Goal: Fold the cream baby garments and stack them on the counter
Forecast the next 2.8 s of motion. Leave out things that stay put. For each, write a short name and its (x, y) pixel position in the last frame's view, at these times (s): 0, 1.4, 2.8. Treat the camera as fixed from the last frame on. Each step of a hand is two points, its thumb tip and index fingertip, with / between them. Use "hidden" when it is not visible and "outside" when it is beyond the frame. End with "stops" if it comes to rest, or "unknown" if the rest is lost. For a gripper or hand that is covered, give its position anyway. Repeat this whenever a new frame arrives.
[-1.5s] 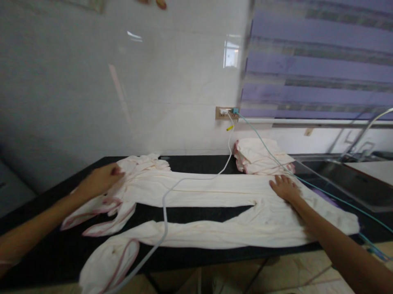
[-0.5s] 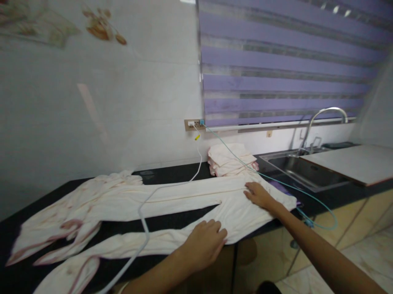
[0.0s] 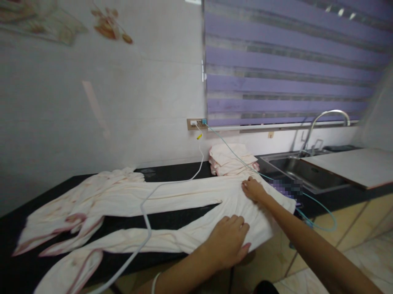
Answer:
cream baby pants with pink trim: (190, 195) (193, 218) (188, 216)
left hand: (252, 251)/(248, 235) (210, 201)/(205, 203) unknown

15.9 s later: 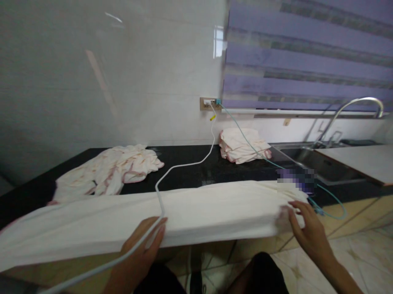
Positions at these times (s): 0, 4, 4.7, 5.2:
cream baby pants with pink trim: (178, 214) (178, 208) (171, 210) (172, 209)
left hand: (159, 231)/(166, 222) (273, 195)/(270, 184) (236, 175)/(235, 180) (235, 191)/(234, 180)
right hand: (291, 214)/(289, 204) (269, 159)/(268, 162) (236, 191)/(232, 182) (250, 219)/(237, 199)

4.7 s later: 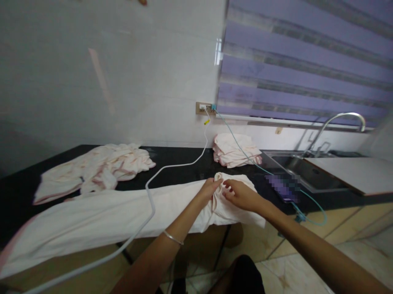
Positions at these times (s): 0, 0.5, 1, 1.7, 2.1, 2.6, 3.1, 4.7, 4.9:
cream baby pants with pink trim: (157, 211) (157, 209) (156, 210) (159, 211) (156, 211) (161, 212) (163, 210) (177, 212) (175, 212)
left hand: (225, 179)/(224, 184) (222, 194)/(223, 184) (210, 199)/(209, 184) (190, 200)/(194, 189) (191, 197)/(194, 184) (218, 199)/(214, 186) (220, 200)/(220, 187) (199, 186)/(207, 186) (197, 183)/(204, 186)
right hand: (222, 194)/(220, 186) (234, 222)/(224, 202) (216, 191)/(213, 181) (208, 199)/(211, 183) (239, 181)/(243, 175) (251, 191)/(256, 195) (255, 176)/(257, 178) (200, 219)/(199, 204) (204, 216)/(201, 212)

